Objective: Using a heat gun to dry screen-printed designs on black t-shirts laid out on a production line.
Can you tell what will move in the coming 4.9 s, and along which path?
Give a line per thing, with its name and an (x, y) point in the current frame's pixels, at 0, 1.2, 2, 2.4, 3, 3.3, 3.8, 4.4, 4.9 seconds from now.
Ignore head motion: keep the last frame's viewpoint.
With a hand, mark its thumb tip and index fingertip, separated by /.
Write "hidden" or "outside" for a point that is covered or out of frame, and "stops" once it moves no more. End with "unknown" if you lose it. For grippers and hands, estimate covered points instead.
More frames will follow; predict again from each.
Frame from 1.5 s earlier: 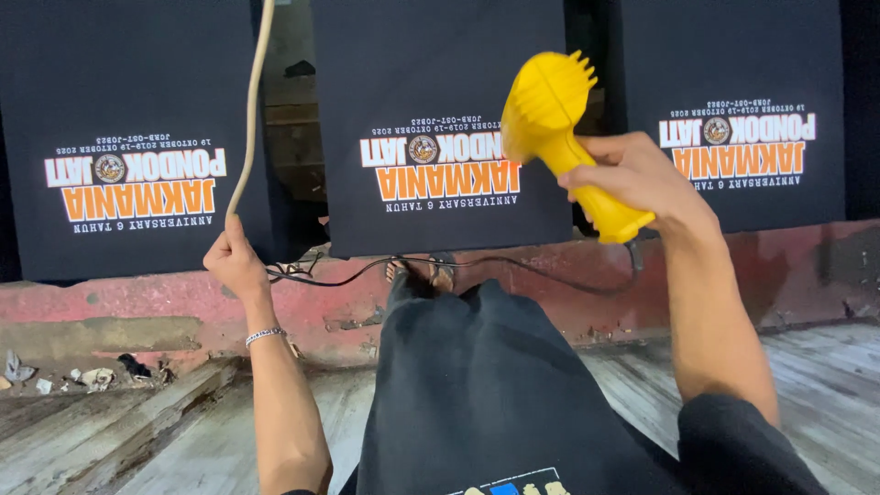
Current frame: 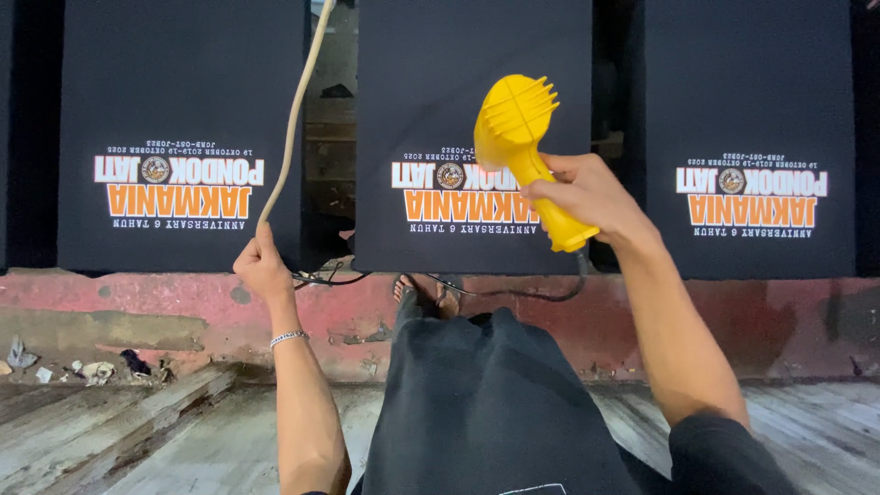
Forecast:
yellow heat gun: (525, 154) (478, 164) (454, 163) (434, 170) (424, 169) (416, 166) (396, 154) (395, 168) (350, 155)
beige power cable: (293, 121) (296, 126) (150, 137) (162, 123) (190, 116) (193, 120) (195, 124) (184, 133) (127, 143)
left hand: (266, 224)/(276, 265) (266, 222)/(273, 266) (124, 248)/(140, 281) (121, 241)/(141, 278) (130, 239)/(152, 277) (130, 241)/(148, 276) (137, 237)/(157, 275) (130, 237)/(149, 274) (50, 259)/(58, 294)
right hand: (525, 191)/(519, 163) (485, 203)/(476, 180) (457, 208)/(458, 210) (425, 206)/(433, 200) (413, 203)/(425, 192) (406, 200)/(421, 190) (377, 187)/(401, 178) (381, 203)/(402, 189) (359, 212)/(355, 193)

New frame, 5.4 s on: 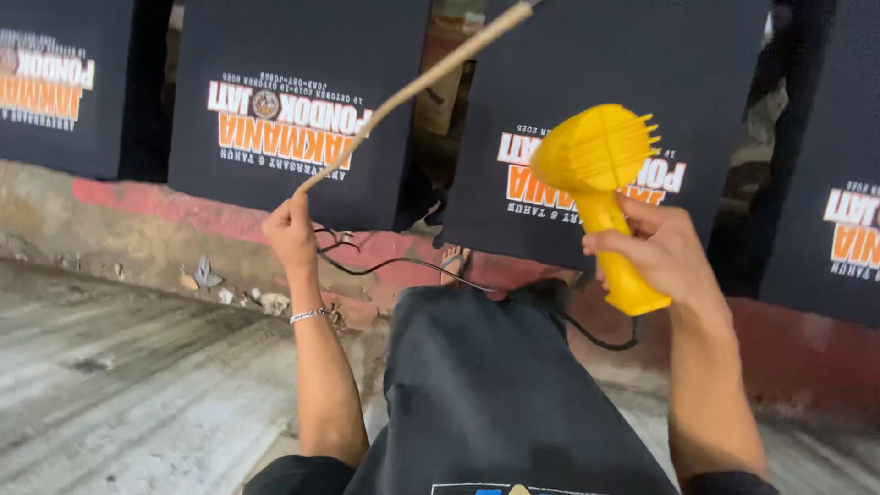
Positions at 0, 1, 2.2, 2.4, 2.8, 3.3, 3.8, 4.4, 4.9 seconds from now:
yellow heat gun: (598, 186) (552, 179) (536, 172) (546, 179) (578, 192) (602, 206) (547, 211) (575, 225) (638, 243)
beige power cable: (392, 103) (335, 71) (336, 65) (337, 72) (335, 71) (342, 70) (326, 59) (330, 53) (343, 49)
left hand: (303, 193)/(300, 230) (272, 162)/(279, 202) (279, 160)/(277, 202) (276, 162)/(276, 203) (278, 161)/(278, 203) (282, 162)/(278, 202) (268, 157)/(271, 203) (273, 157)/(276, 197) (275, 160)/(278, 204)
right hand: (586, 245)/(590, 231) (527, 230)/(539, 202) (517, 219)/(534, 191) (525, 227)/(540, 198) (550, 240)/(561, 213) (569, 250)/(580, 231) (517, 258)/(528, 240) (545, 268)/(553, 255) (600, 283)/(612, 265)

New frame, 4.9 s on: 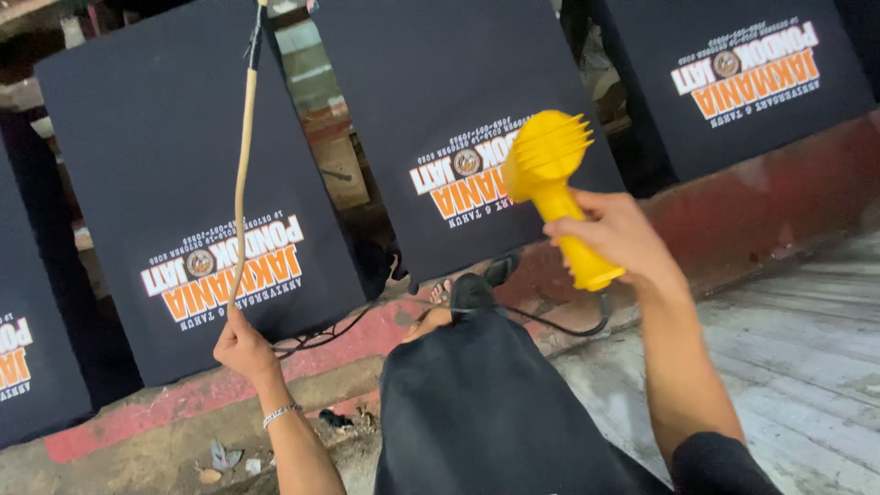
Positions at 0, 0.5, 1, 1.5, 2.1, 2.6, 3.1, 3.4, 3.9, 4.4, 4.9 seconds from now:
yellow heat gun: (553, 190) (572, 179) (570, 172) (558, 172) (561, 163) (554, 153) (548, 143) (592, 130) (617, 119) (617, 121) (590, 141)
beige power cable: (241, 186) (238, 186) (232, 183) (233, 183) (245, 186) (244, 188) (318, 172) (313, 169) (312, 156) stops
left hand: (232, 308)/(255, 344) (230, 308)/(255, 342) (231, 309)/(256, 341) (233, 308)/(256, 339) (237, 307)/(259, 341) (240, 309)/(261, 340) (296, 289)/(305, 328) (306, 280)/(320, 320) stops
right hand: (546, 237)/(548, 218) (562, 218)/(565, 201) (558, 211)/(561, 193) (547, 214)/(547, 194) (550, 206)/(555, 178) (542, 197)/(550, 172) (543, 190)/(545, 175) (585, 174)/(585, 158) (612, 157)/(610, 140) (614, 159)/(610, 141) (589, 182)/(584, 161)

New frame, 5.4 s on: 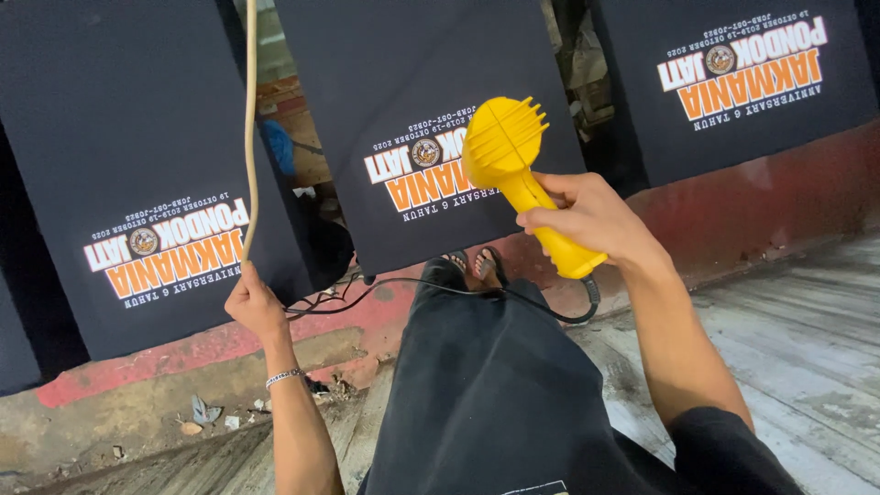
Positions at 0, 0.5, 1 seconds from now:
yellow heat gun: (517, 176) (541, 176) (568, 131)
right hand: (515, 223)/(516, 187) (537, 225)/(535, 191) (560, 175)/(560, 148)

